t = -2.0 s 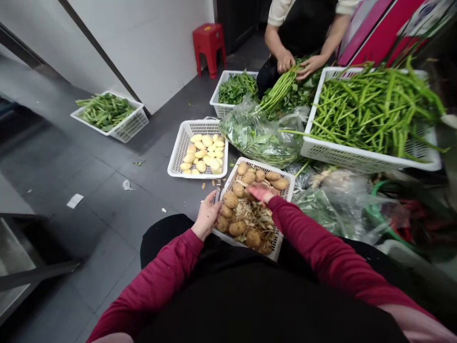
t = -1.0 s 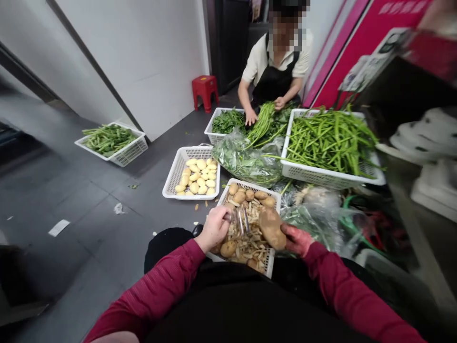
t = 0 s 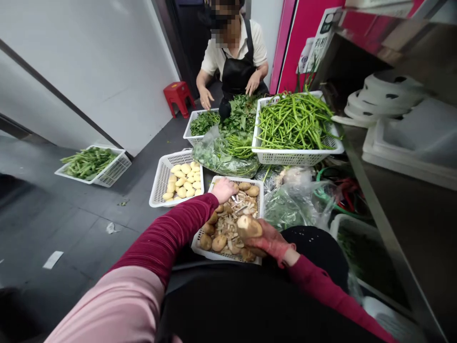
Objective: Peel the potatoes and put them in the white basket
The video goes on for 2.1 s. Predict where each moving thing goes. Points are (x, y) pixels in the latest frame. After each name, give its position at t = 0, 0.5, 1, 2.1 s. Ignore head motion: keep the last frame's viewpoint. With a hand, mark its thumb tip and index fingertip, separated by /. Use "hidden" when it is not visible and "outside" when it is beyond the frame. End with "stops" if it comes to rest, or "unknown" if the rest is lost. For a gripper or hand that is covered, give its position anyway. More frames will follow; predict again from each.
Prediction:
metal vegetable peeler: (235, 197) (244, 213) hidden (241, 208)
large oval potato: (251, 232) (252, 227) (247, 232) (255, 222)
left hand: (237, 193)/(234, 196) (237, 192)/(235, 194) (234, 190)/(231, 194) (227, 195)/(228, 197)
right hand: (246, 240)/(250, 227) (245, 235)/(251, 226) (243, 244)/(247, 223) (254, 229)/(254, 214)

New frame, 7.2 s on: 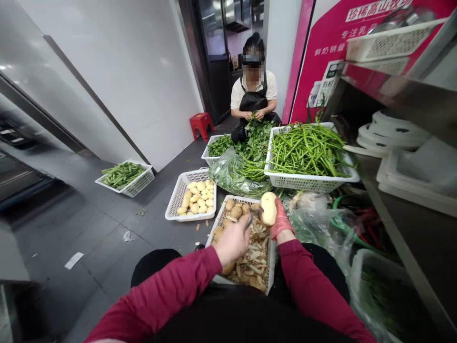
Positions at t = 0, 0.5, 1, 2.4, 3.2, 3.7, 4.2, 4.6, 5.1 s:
metal vegetable peeler: (251, 217) (251, 201) (254, 196) (256, 200) (256, 201) (257, 214) (258, 210) (265, 234) (266, 236)
large oval potato: (268, 209) (266, 209) (268, 208) (271, 207) (268, 208) (273, 211) (273, 207) (279, 206) (275, 208)
left hand: (250, 229)/(254, 214) (250, 217)/(252, 203) (253, 210)/(257, 199) (250, 216)/(252, 199) (254, 220)/(256, 205) (253, 226)/(256, 211) (255, 226)/(259, 212) (258, 242)/(262, 225) (257, 239)/(262, 223)
right hand: (277, 199)/(267, 200) (273, 199)/(266, 200) (278, 199)/(266, 200) (280, 199)/(267, 198) (278, 198)/(268, 198) (284, 201)/(273, 200) (285, 198)/(274, 197) (290, 200)/(279, 197) (282, 199)/(272, 198)

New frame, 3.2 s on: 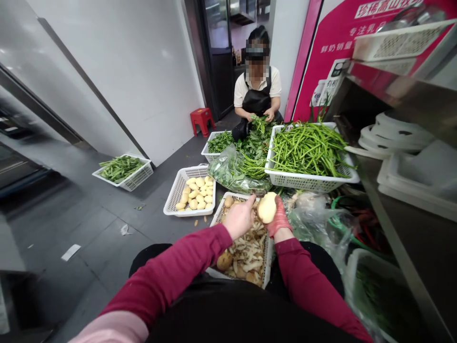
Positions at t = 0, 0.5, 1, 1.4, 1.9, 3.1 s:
metal vegetable peeler: (256, 200) (256, 213) (258, 209) (264, 234) (265, 235) (262, 193)
large oval potato: (267, 208) (272, 211) (272, 207) (279, 206) (274, 208) (274, 205)
left hand: (253, 219)/(256, 204) (252, 225)/(255, 210) (255, 225)/(258, 211) (257, 241)/(261, 225) (256, 238)/(261, 222) (261, 203)/(265, 193)
right hand: (278, 198)/(267, 198) (283, 201)/(273, 200) (284, 198)/(273, 197) (289, 201)/(279, 197) (282, 199)/(271, 198) (284, 197)/(273, 194)

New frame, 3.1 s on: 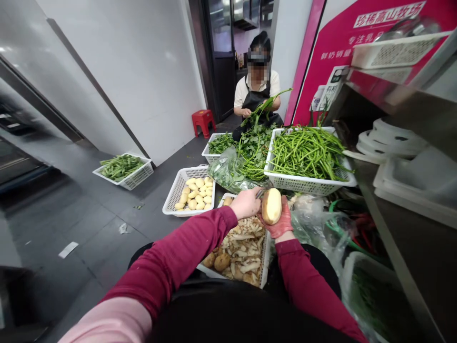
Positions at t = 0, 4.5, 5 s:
metal vegetable peeler: (260, 193) (214, 210) (211, 213)
large oval potato: (271, 206) (201, 184) (201, 184)
left hand: (258, 203)/(263, 193) (214, 213)/(213, 213) (211, 218)/(211, 216)
right hand: (282, 198)/(271, 194) (252, 279)/(247, 278) unknown

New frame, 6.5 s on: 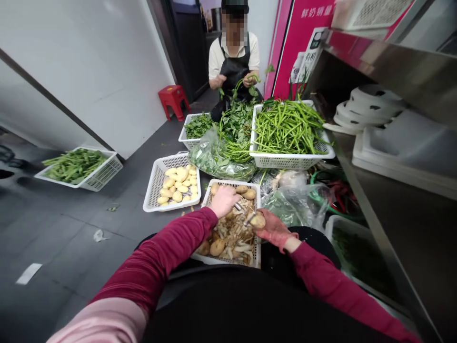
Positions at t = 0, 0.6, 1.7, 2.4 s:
metal vegetable peeler: (246, 213) (249, 205) (247, 203) (249, 209)
medium potato: (258, 220) (262, 212) (263, 215) (261, 221)
left hand: (234, 198)/(232, 200) (237, 189)/(236, 191) (235, 190)/(234, 191) (241, 192)/(238, 194)
right hand: (254, 233)/(253, 216) (258, 218)/(251, 205) (262, 228)/(258, 208) (257, 235)/(256, 209)

